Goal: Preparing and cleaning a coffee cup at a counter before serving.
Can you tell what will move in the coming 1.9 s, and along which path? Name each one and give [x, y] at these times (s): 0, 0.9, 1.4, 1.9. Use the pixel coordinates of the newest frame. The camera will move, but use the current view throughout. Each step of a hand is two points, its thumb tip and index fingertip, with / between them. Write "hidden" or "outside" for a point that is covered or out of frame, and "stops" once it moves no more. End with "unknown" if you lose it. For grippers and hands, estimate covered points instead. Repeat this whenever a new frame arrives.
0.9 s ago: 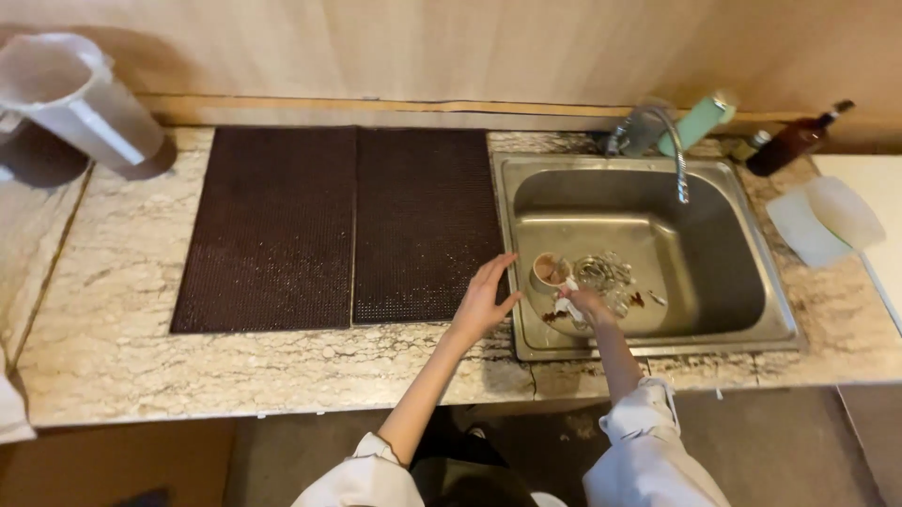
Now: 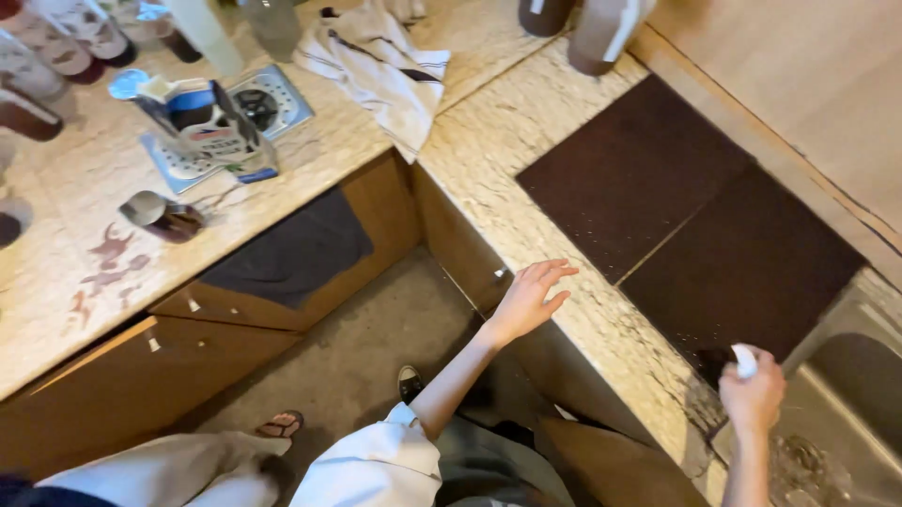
small white tissue: [744, 361] [349, 283] [337, 254] [327, 235]
left hand: [566, 294]/[577, 272] [323, 286]/[316, 271] [299, 264]/[283, 243] [279, 245]/[254, 227]
right hand: [738, 370]/[745, 349] [370, 294]/[347, 268] [359, 257]/[329, 233] [355, 238]/[316, 211]

